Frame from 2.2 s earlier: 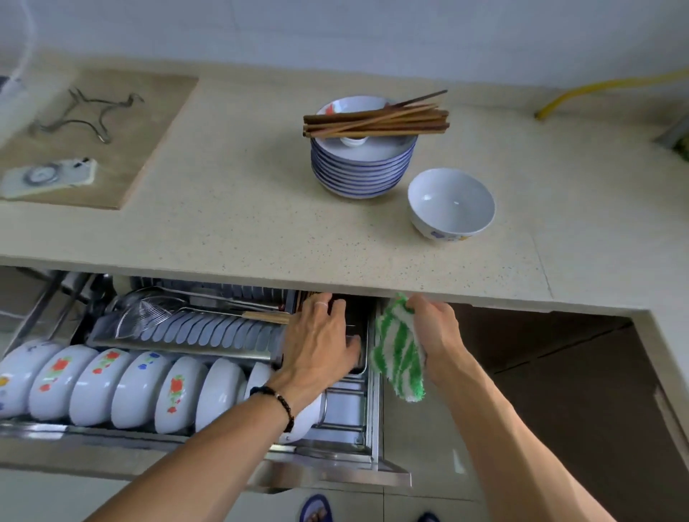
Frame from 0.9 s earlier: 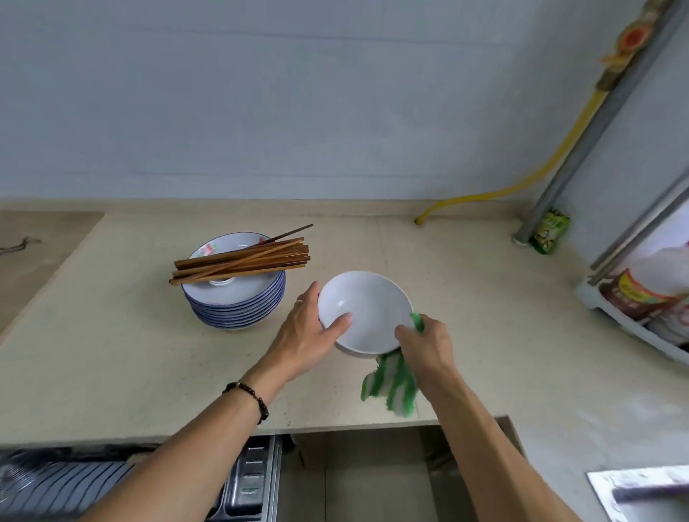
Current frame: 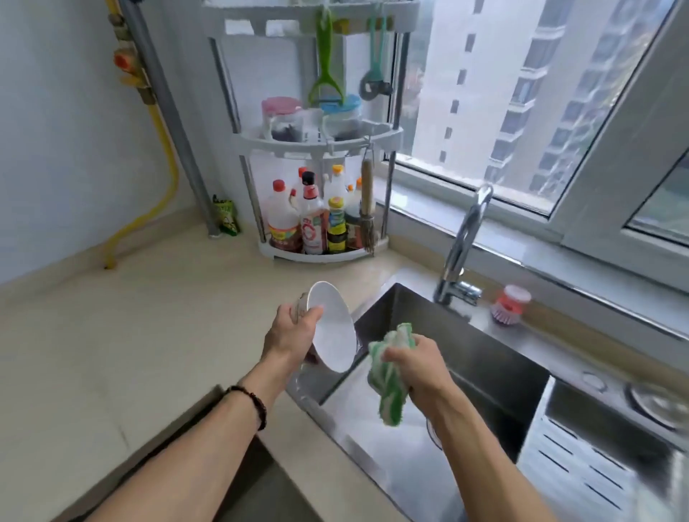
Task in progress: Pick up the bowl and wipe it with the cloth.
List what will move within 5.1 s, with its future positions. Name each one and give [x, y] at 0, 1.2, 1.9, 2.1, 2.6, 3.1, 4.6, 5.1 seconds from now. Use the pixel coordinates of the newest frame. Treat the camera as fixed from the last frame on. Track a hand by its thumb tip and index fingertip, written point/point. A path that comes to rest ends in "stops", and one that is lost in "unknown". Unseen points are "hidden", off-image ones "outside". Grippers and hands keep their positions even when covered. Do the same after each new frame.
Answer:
white bowl with cartoon print: [328, 326] [381, 335] [399, 326] [399, 320] [397, 332] [390, 312] [386, 285] [383, 302]
green and white striped cloth: [389, 372] [428, 347] [389, 342] [394, 338] [385, 347] [370, 322] [369, 301] [369, 317]
left hand: [323, 302]/[309, 311] [386, 299]/[361, 307] [386, 285]/[376, 309] [388, 283]/[376, 302] [390, 293]/[377, 315] [393, 279]/[383, 287] [373, 256]/[373, 245] [383, 270]/[363, 274]
right hand: [387, 362]/[385, 354] [431, 343]/[426, 325] [370, 412]/[356, 359] [365, 417]/[358, 349] [373, 419]/[355, 357] [393, 367]/[372, 338] [383, 354]/[364, 320] [386, 361]/[371, 336]

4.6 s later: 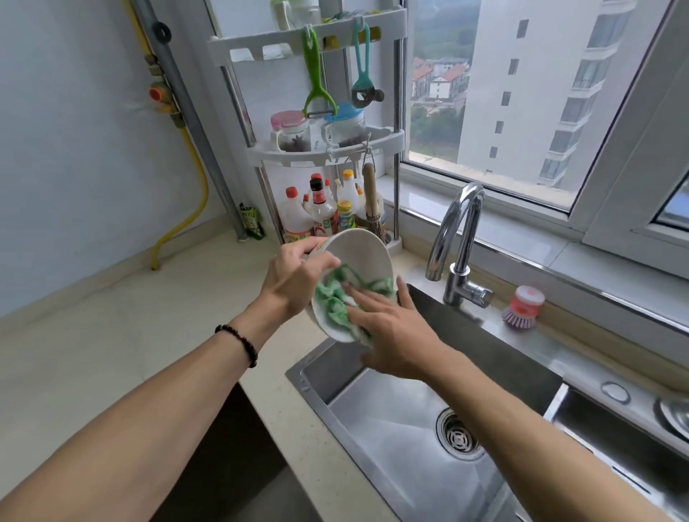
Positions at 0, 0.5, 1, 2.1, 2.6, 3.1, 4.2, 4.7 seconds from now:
white bowl with cartoon print: [351, 282] [354, 299] [353, 301] [345, 296] [348, 292] [342, 303] [347, 318] [340, 321]
green and white striped cloth: [347, 298] [354, 314] [348, 320] [344, 310] [348, 308] [329, 318] [356, 300] [337, 341]
left hand: [338, 256]/[346, 246] [353, 269]/[343, 273] [336, 287]/[335, 274] [332, 271]/[329, 281] [330, 283]/[331, 272] [326, 285]/[330, 284] [336, 285]/[343, 291] [328, 294]/[328, 304]
right hand: [358, 348]/[342, 316] [369, 357]/[354, 332] [355, 376]/[344, 333] [364, 343]/[345, 327] [328, 377]/[322, 317] [334, 375]/[320, 321] [384, 372]/[340, 304] [352, 386]/[329, 351]

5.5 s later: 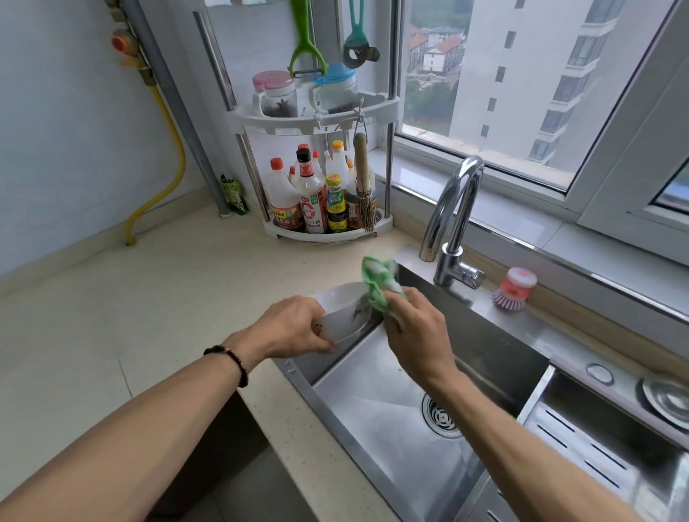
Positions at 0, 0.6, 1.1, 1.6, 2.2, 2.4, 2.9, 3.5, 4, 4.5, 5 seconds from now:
white bowl with cartoon print: [342, 313] [330, 315] [335, 312] [312, 329] [334, 325] [334, 312] [342, 298] [343, 298] [323, 296] [321, 298] [333, 310]
green and white striped cloth: [379, 282] [352, 286] [359, 290] [327, 270] [370, 290] [355, 272] [358, 311] [395, 290] [342, 263] [333, 270] [376, 276]
left hand: [337, 346]/[325, 338] [353, 327]/[351, 319] [351, 326]/[350, 320] [333, 319]/[338, 314] [344, 336]/[347, 319] [354, 328]/[352, 317] [354, 325]/[346, 320] [344, 314]/[352, 290] [346, 303]/[335, 307] [342, 306]/[332, 311] [339, 328]/[342, 305]
right hand: [385, 310]/[378, 290] [349, 277]/[340, 259] [353, 258]/[336, 272] [324, 268]/[325, 240] [357, 266]/[356, 290] [350, 256]/[342, 265] [357, 261]/[340, 277] [373, 257]/[347, 272] [333, 272]/[330, 264] [330, 262]/[319, 255] [348, 247]/[338, 269]

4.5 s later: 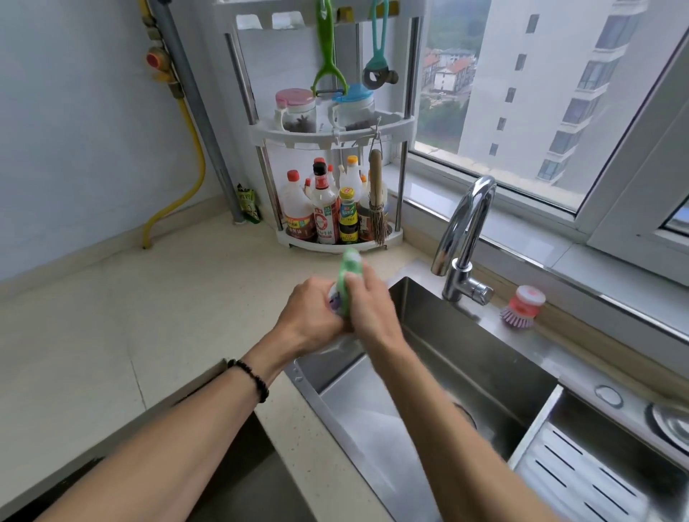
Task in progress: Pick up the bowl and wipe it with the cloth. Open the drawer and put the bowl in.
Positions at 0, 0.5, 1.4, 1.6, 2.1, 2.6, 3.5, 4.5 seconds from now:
white bowl with cartoon print: [335, 307] [346, 317] [344, 305] [326, 337] [341, 332] [340, 315] outside outside
green and white striped cloth: [348, 280] [389, 287] [368, 289] [348, 274] [373, 293] [366, 282] [185, 356] outside
left hand: [354, 315]/[345, 320] [354, 335]/[356, 314] [363, 330]/[359, 313] [359, 323]/[355, 316] [363, 347]/[359, 325] [363, 338]/[358, 321] [93, 432]/[116, 390] outside
right hand: [345, 272]/[334, 265] [363, 258]/[352, 279] [365, 260]/[348, 271] [341, 275]/[343, 256] [354, 273]/[363, 295] [362, 262]/[348, 283] [173, 342]/[163, 369] outside

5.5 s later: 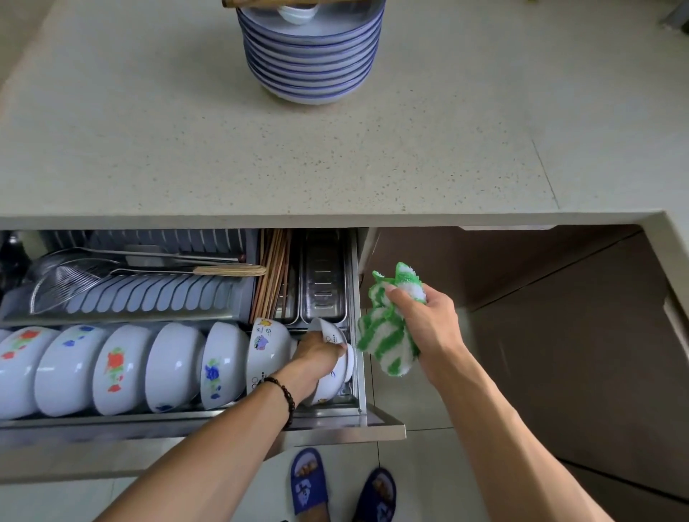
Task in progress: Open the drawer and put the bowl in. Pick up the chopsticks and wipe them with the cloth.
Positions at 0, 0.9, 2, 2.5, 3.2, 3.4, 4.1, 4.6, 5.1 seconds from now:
white bowl with cartoon print: [329, 362] [330, 339] hidden hidden hidden hidden hidden hidden hidden
green and white striped cloth: [389, 322] [430, 138] [415, 53] [408, 72] outside outside outside outside outside
bunch of wooden chopsticks: outside outside outside [323, 10] outside outside outside outside outside
left hand: [342, 342]/[327, 339] [321, 201]/[311, 148] outside outside/[325, 2] outside outside outside outside outside
right hand: [386, 290]/[386, 298] [425, 89]/[433, 87] [433, 30]/[423, 31] [428, 42]/[419, 50] outside outside outside outside outside

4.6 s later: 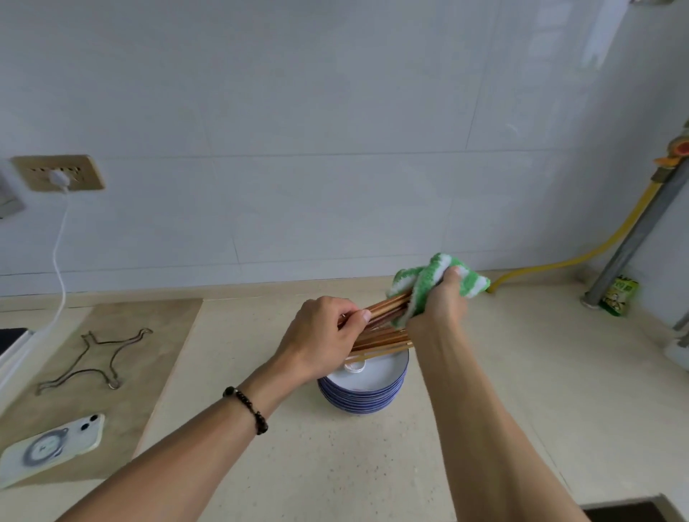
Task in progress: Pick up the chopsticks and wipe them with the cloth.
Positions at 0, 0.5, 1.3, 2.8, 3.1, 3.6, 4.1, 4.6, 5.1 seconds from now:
green and white striped cloth: [433, 283] [384, 289] [391, 287] [361, 345] [412, 332] [349, 306] [384, 288] [372, 303] [403, 303]
bunch of wooden chopsticks: [388, 308] [370, 300] [402, 270] [329, 337] [339, 330] [333, 331] [334, 333] [321, 340] [333, 342]
left hand: [365, 307]/[347, 337] [348, 303]/[329, 334] [355, 282]/[344, 304] [315, 330]/[301, 327] [296, 330]/[278, 336] [330, 344]/[332, 367] [323, 343]/[326, 360] [306, 346]/[301, 371] [317, 348]/[312, 375]
right hand: [445, 264]/[413, 280] [415, 269]/[390, 281] [375, 263]/[377, 278] [377, 340]/[369, 329] [416, 330]/[413, 304] [365, 282]/[367, 286] [378, 272]/[369, 278] [367, 289]/[370, 289] [393, 287]/[388, 296]

